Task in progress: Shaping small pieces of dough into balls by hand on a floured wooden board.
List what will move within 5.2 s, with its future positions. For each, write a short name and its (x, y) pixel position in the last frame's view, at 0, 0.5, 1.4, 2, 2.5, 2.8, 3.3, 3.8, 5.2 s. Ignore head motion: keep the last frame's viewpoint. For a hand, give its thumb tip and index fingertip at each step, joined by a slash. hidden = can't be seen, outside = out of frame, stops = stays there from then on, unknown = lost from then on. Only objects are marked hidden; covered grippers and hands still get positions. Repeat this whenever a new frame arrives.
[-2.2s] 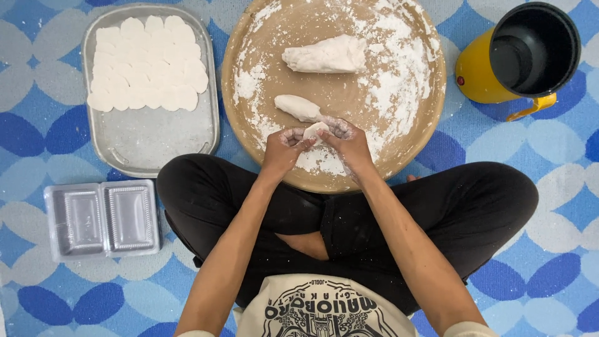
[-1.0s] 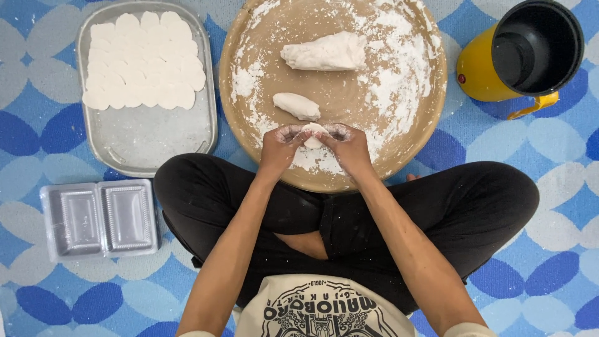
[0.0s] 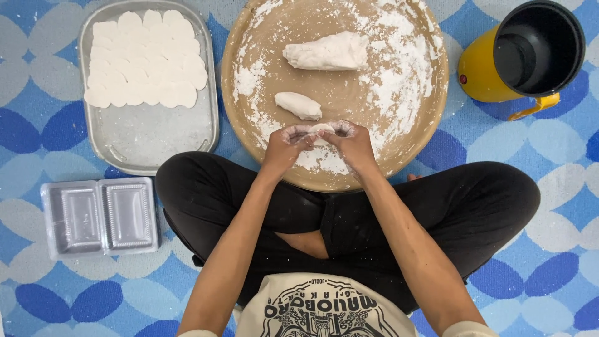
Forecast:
flat white dough disc: (320, 132) (318, 132) (318, 129) (316, 131) (311, 131) (315, 130) (317, 135) (311, 141) (314, 125)
left hand: (315, 137)/(311, 132) (313, 132)/(308, 122) (313, 135)/(309, 132) (312, 134)/(307, 128) stops

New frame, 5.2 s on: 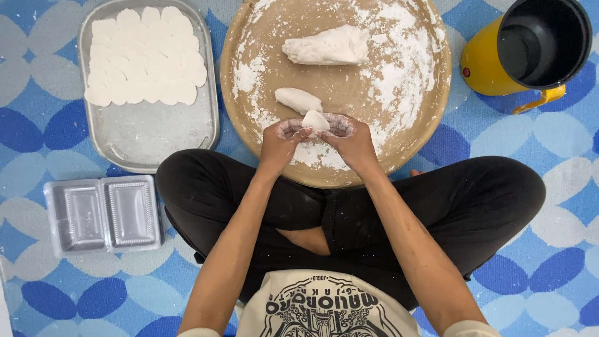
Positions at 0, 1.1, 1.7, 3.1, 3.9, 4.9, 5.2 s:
right hand: (321, 137)/(326, 118) (323, 128)/(323, 122) (318, 132)/(318, 125) (323, 129)/(322, 120) (320, 131)/(320, 119) (325, 129)/(328, 116) (324, 125)/(328, 111)

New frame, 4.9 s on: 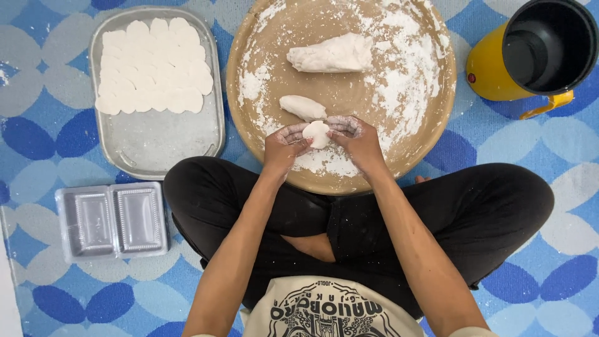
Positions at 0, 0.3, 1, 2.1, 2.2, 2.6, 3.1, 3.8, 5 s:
flat white dough disc: (316, 135) (317, 134) (292, 125) (192, 106) stops
left hand: (312, 140)/(307, 127) (317, 142)/(310, 129) (301, 129)/(293, 118) (185, 106)/(185, 101) (185, 108)/(184, 103) (184, 111)/(172, 97) (175, 108)/(169, 90) (174, 106)/(171, 90) (190, 104)/(186, 90)
right hand: (330, 138)/(333, 124) (329, 133)/(334, 120) (359, 113)/(357, 109) (343, 120)/(343, 115) (343, 120)/(344, 116) (338, 122)/(341, 116) (336, 127)/(339, 119) (335, 130)/(338, 121) (329, 130)/(333, 122)

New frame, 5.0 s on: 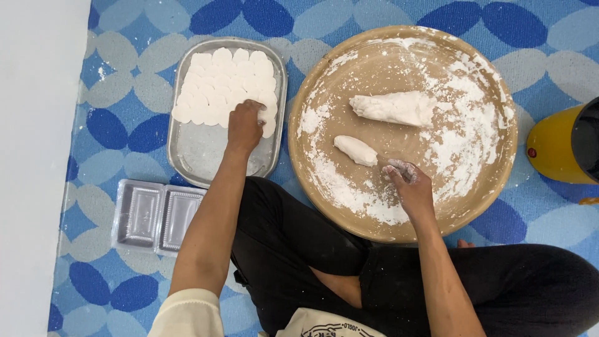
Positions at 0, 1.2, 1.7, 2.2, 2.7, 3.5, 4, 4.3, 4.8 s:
flat white dough disc: (265, 125) (284, 125) stops
small dough log: (356, 150) (381, 159) (386, 164) (380, 167) (380, 168) (377, 163) (375, 166) (376, 162) (375, 147)
small white dough ball: hidden hidden hidden hidden hidden hidden (388, 164) (406, 162) (400, 161)
left hand: (263, 123)/(262, 110) (364, 172)/(377, 151) (363, 174)/(381, 155) (368, 177)/(386, 156) (368, 172)/(382, 157) (369, 169)/(380, 145) (369, 170)/(382, 155) (365, 167)/(378, 151) (386, 172)/(396, 157)
right hand: (389, 172)/(393, 165) (379, 177)/(389, 160) (374, 175)/(381, 162) (374, 173)/(381, 166) (386, 169)/(388, 166) (389, 165)/(388, 159) (376, 172)/(387, 160) (397, 164)/(406, 159) (395, 163)/(398, 157)

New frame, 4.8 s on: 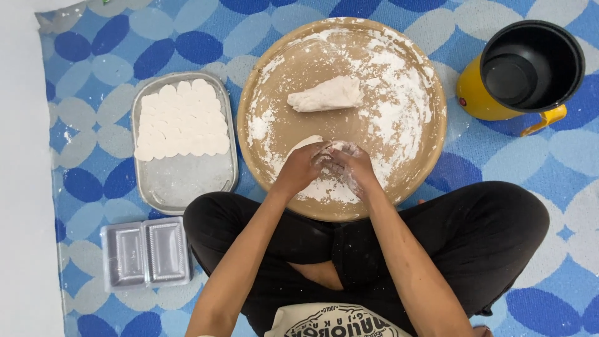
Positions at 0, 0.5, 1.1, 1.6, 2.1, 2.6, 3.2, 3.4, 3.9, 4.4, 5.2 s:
small white dough ball: (337, 148) (325, 155) hidden hidden (325, 154) (345, 145) (318, 150) (303, 145) (295, 148) (287, 150) (303, 176)
left hand: (323, 161)/(329, 145) (319, 161)/(324, 151) (329, 150)/(320, 127) (275, 132)/(292, 152) (325, 157)/(317, 135) (293, 134)/(313, 138) (321, 158)/(318, 136) (312, 148)/(312, 133) (270, 133)/(282, 159) (263, 135)/(291, 127) (300, 157)/(306, 158)
right hand: (331, 152)/(337, 145) (329, 157)/(331, 152) (330, 157)/(336, 146) (344, 144)/(344, 138) (327, 160)/(333, 131) (347, 138)/(339, 131) (358, 130)/(323, 144) (360, 129)/(326, 142) (359, 135)/(342, 133) (352, 148)/(344, 142) (364, 158)/(331, 157)

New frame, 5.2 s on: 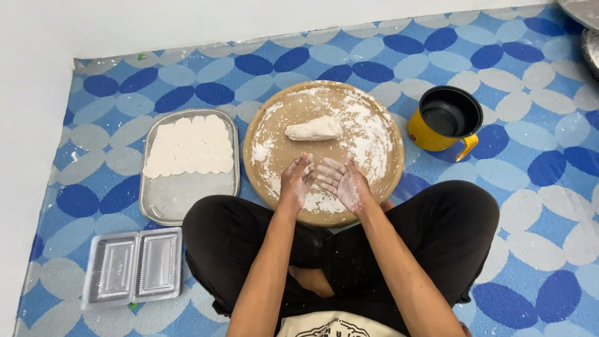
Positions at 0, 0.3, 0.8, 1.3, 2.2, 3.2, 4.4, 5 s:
small white dough ball: (306, 170) (315, 168) hidden hidden (320, 159) (310, 156) stops
left hand: (305, 153)/(308, 157) (286, 155)/(319, 141) (301, 158)/(325, 155) (309, 154)/(326, 153) (319, 159)/(313, 156) (326, 153)/(316, 148) stops
right hand: (352, 154)/(326, 159) (336, 155)/(335, 152) (322, 159)/(321, 155) (316, 154)/(316, 151) (324, 153)/(325, 148) (329, 151)/(326, 151) (328, 156)/(330, 155) (330, 157)/(331, 155)

